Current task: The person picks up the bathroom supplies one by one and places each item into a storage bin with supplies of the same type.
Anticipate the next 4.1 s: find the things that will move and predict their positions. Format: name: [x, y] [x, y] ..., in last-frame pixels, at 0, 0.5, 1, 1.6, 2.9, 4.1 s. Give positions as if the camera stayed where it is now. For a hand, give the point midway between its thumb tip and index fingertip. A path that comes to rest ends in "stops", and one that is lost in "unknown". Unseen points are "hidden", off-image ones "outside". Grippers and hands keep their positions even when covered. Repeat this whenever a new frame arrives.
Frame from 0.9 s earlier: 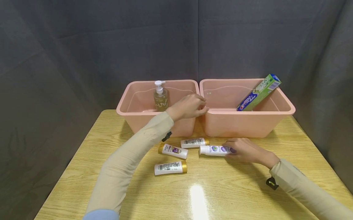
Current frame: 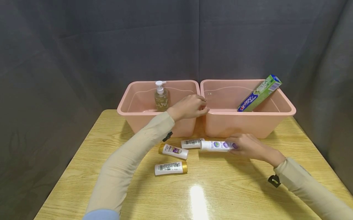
white toothpaste tube with purple circles: [220, 146] [222, 144] [223, 141] [225, 137] [230, 121] hidden
right hand: [225, 146] [226, 144] [227, 141] [229, 137] [235, 123] unknown

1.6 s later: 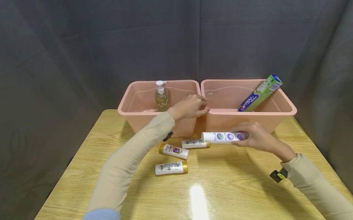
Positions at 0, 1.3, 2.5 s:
white toothpaste tube with purple circles: [225, 137] [230, 121] hidden
right hand: [230, 137] [236, 123] unknown

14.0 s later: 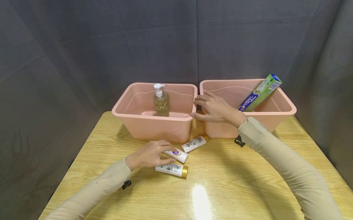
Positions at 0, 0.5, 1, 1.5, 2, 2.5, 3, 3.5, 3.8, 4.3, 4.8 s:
small white bottle with gold cap and barcode label: [172, 169] [172, 169] [172, 169] [172, 170] [171, 167] [170, 158] [170, 152] [171, 145] [172, 142] [171, 136] [170, 126]
left hand: [176, 154] [176, 161] [175, 165] [174, 166] [173, 163] [172, 156] [171, 151] [172, 144] [172, 141] [171, 136] [170, 127]

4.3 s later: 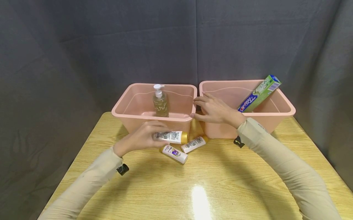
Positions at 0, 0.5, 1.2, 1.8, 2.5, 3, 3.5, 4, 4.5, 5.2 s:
small white bottle with gold cap and barcode label: [170, 136] [170, 126] [167, 114] [166, 106] [164, 103] [163, 103] [163, 103] [163, 103] hidden hidden
left hand: [171, 136] [169, 127] [167, 116] [167, 108] [166, 104] [165, 104] [165, 104] [165, 104] [163, 101] [164, 104]

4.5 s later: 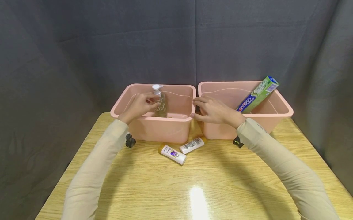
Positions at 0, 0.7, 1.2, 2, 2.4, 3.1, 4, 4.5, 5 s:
left hand: [162, 102] [163, 105] [164, 107] [166, 109] [167, 111] [169, 116] [172, 130] [173, 138] [174, 144]

